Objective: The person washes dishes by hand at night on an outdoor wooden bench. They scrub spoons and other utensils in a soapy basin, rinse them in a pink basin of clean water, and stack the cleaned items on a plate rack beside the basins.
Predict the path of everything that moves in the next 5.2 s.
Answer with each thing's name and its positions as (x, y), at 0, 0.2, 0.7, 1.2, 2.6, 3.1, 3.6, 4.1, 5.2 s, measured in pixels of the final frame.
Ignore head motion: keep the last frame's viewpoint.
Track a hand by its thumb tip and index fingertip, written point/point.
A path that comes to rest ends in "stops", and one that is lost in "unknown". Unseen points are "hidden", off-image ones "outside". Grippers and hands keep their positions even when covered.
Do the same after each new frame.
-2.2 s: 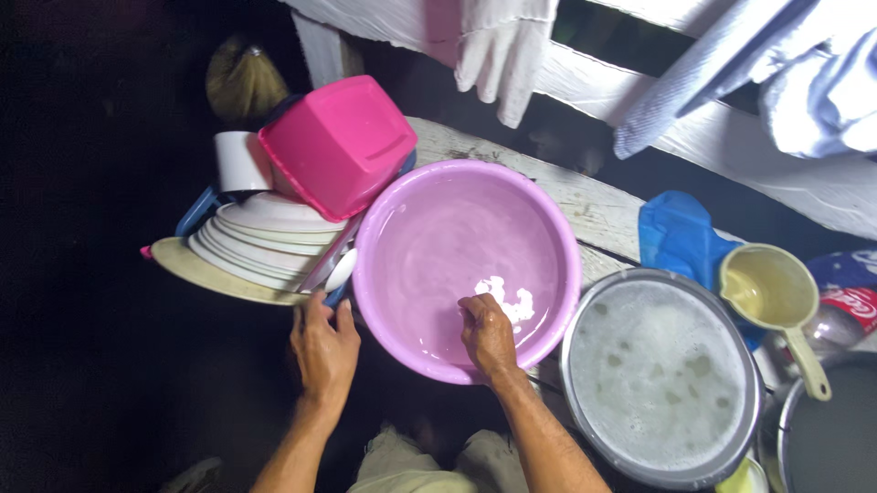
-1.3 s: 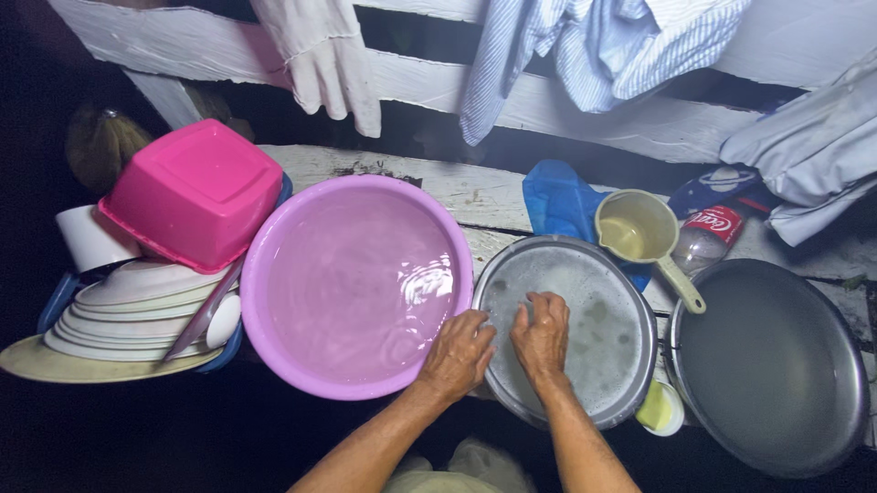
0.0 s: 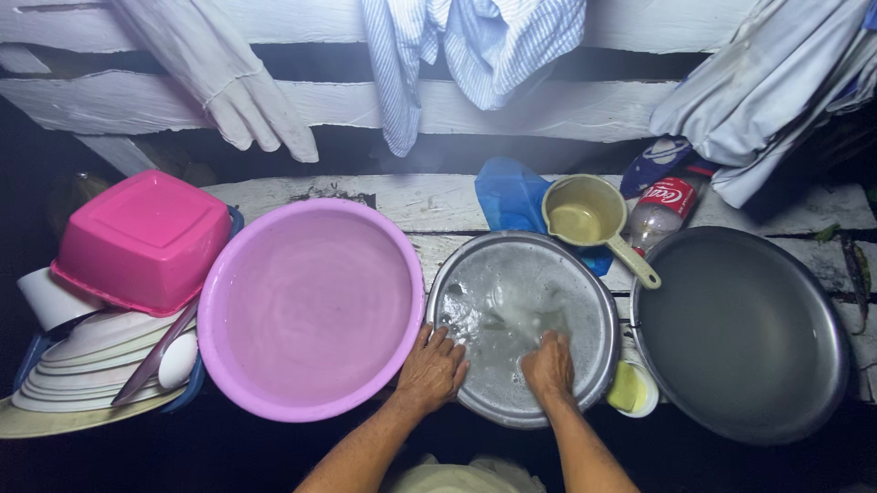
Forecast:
white plastic ladle with blue-marked handle: (518, 320) (519, 318) (515, 322) (535, 322) (722, 347) (750, 336) (746, 333) (757, 334) (774, 358)
left hand: (466, 363)/(458, 351) (469, 366)/(462, 353) (471, 363)/(464, 352) (500, 365)/(485, 340) (715, 344)/(699, 319) (749, 340)/(729, 342) (740, 344)/(728, 350) (733, 308)/(719, 307) (762, 385)/(750, 357)
right hand: (532, 359)/(542, 339) (548, 358)/(553, 338) (551, 360)/(551, 343) (566, 368)/(563, 348) (742, 382)/(750, 365) (775, 374)/(780, 361) (777, 364)/(774, 364) (807, 366)/(797, 360) (765, 350)/(770, 357)

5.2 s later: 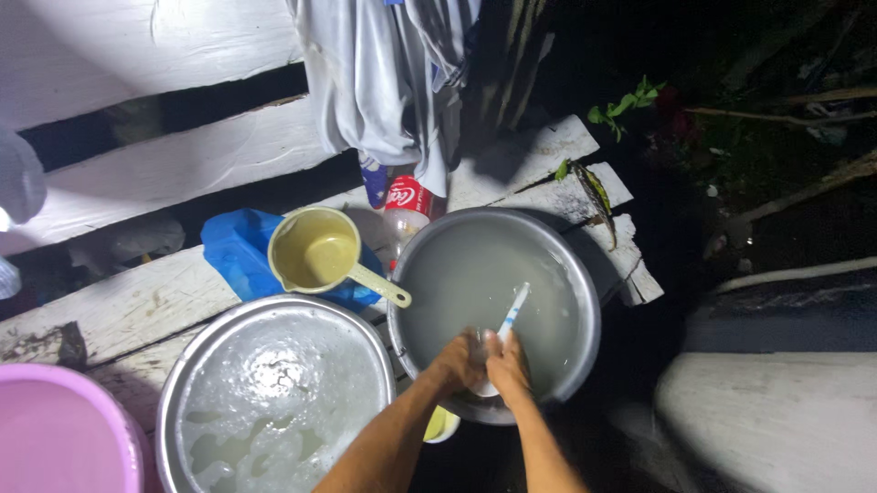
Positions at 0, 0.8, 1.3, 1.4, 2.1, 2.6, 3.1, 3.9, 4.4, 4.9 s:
white plastic ladle with blue-marked handle: (502, 336) (489, 320) (472, 329) (474, 333) (473, 352) (492, 347) (484, 353) (480, 352) (488, 355) (493, 360)
left hand: (492, 374)/(484, 343) (481, 355)/(473, 328) (468, 349)/(453, 352) (469, 343)/(458, 354) (435, 326)/(433, 339) (448, 340)/(444, 349) (451, 361)/(447, 368) (454, 375)/(449, 368) (455, 386)/(455, 380) (469, 377)/(454, 394)
right hand: (490, 333)/(506, 330) (491, 333)/(485, 351) (479, 354)/(480, 339) (481, 362)/(477, 359) (503, 351)/(505, 352) (494, 344)/(529, 349) (514, 332)/(499, 355) (475, 364)/(482, 355) (478, 362)/(485, 353) (492, 349)/(499, 339)

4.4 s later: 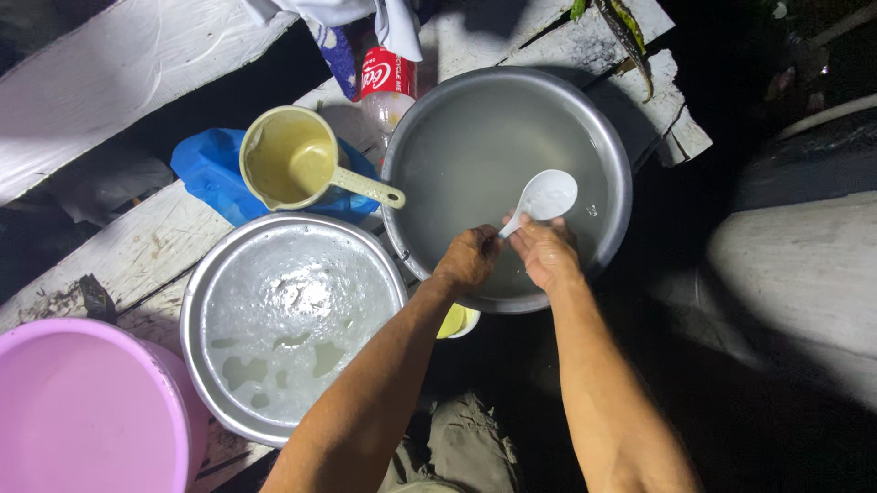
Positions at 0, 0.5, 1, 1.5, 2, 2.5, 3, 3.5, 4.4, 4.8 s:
white plastic ladle with blue-marked handle: (532, 207) (539, 210) (536, 208) (538, 214) (527, 203) (567, 142) (594, 107) (558, 143) (266, 301) (168, 354)
left hand: (500, 243)/(498, 239) (514, 228)/(500, 252) (517, 226)/(503, 240) (518, 228)/(499, 241) (506, 219)/(506, 231) (524, 227)/(511, 242) (506, 245)/(502, 229) (484, 250)/(477, 216) (267, 322)/(246, 281) (162, 365)/(164, 343)
right hand: (522, 215)/(528, 207) (536, 199)/(542, 189) (543, 198)/(561, 173) (555, 202)/(557, 205) (519, 213)/(515, 211) (569, 142)/(567, 132) (593, 101)/(599, 75) (557, 147)/(557, 121) (305, 306)/(286, 281) (201, 355)/(173, 333)

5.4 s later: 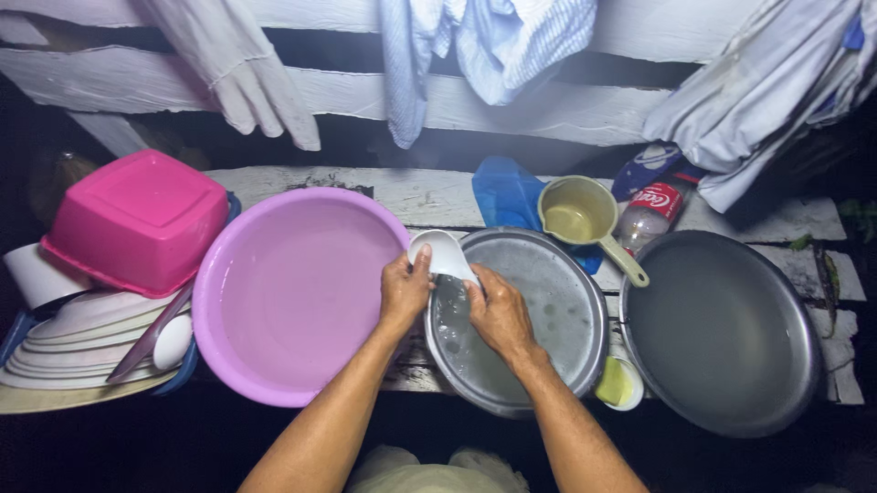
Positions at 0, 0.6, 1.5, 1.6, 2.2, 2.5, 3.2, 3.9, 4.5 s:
white plastic ladle with blue-marked handle: (449, 262) (341, 271) (305, 285) (304, 283) (296, 281) (282, 285) (274, 301) (289, 292) (301, 276)
left hand: (428, 248)/(434, 262) (355, 275)/(360, 282) (312, 299)/(318, 299) (310, 296)/(315, 299) (314, 295)/(323, 293) (306, 283)/(313, 280) (283, 294)/(275, 285) (274, 267)/(285, 291) (303, 274)/(316, 282)
right hand: (468, 285)/(472, 265) (359, 304)/(354, 286) (316, 322)/(328, 307) (316, 318)/(322, 305) (307, 305)/(305, 306) (296, 310)/(290, 314) (291, 318)/(285, 331) (295, 310)/(295, 319) (306, 305)/(306, 328)

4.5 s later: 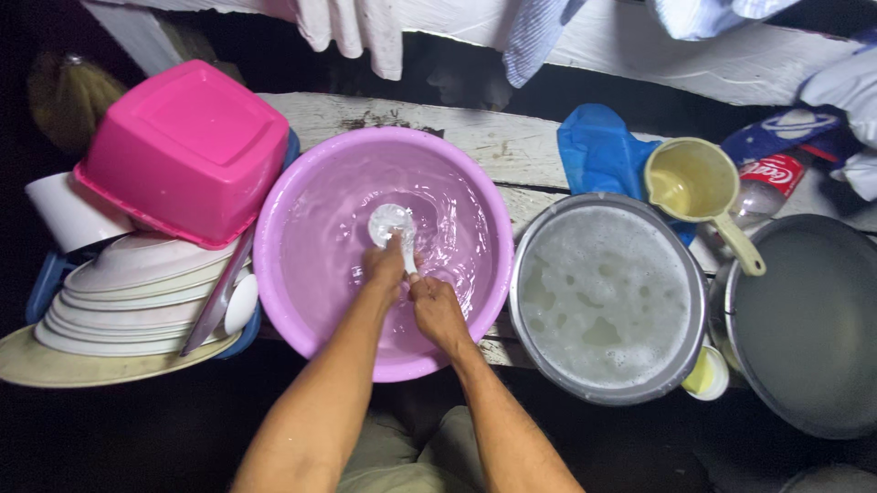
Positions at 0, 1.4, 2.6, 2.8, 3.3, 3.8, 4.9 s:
white plastic ladle with blue-marked handle: (400, 237) (364, 262) (367, 261) (369, 259) (379, 250) (361, 264) (358, 253)
left hand: (396, 233)/(406, 243) (367, 240)/(359, 217) (379, 263)/(379, 257) (371, 256)/(372, 277) (382, 244)/(389, 265) (350, 248)/(338, 233) (365, 250)/(374, 235)
right hand: (416, 276)/(413, 300) (384, 286)/(405, 328) (384, 285)/(388, 303) (380, 287)/(383, 304) (394, 281)/(386, 299) (378, 289)/(393, 308) (378, 274)/(383, 292)

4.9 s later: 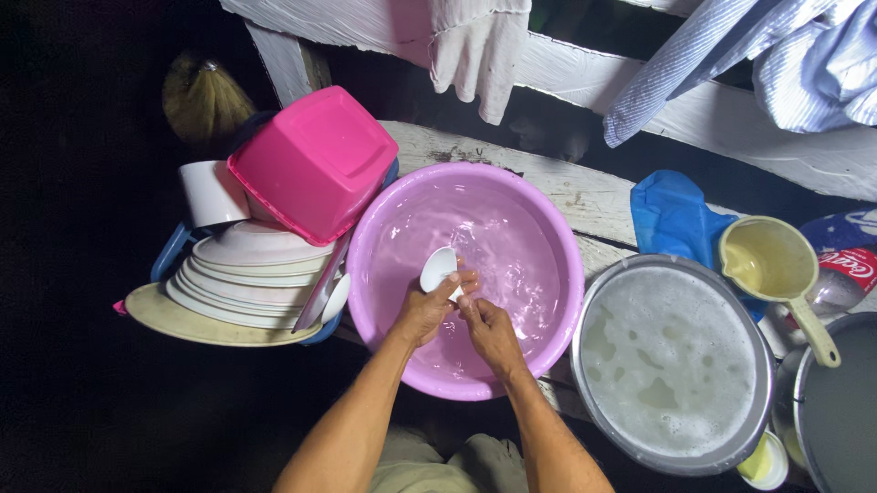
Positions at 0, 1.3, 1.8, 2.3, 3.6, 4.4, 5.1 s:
white plastic ladle with blue-marked handle: (445, 277) (437, 279) (447, 288) (438, 294) (443, 297) (439, 305) (450, 290)
left hand: (456, 275)/(460, 262) (398, 253)/(405, 262) (415, 259)/(413, 269) (443, 297)/(445, 296) (443, 289)/(439, 288) (423, 281)/(418, 282) (431, 289)/(430, 264)
right hand: (462, 299)/(458, 316) (481, 306)/(480, 305) (482, 305)/(485, 303) (477, 324)/(481, 323) (476, 338)/(467, 330) (458, 325)/(484, 354) (475, 320)/(491, 313)

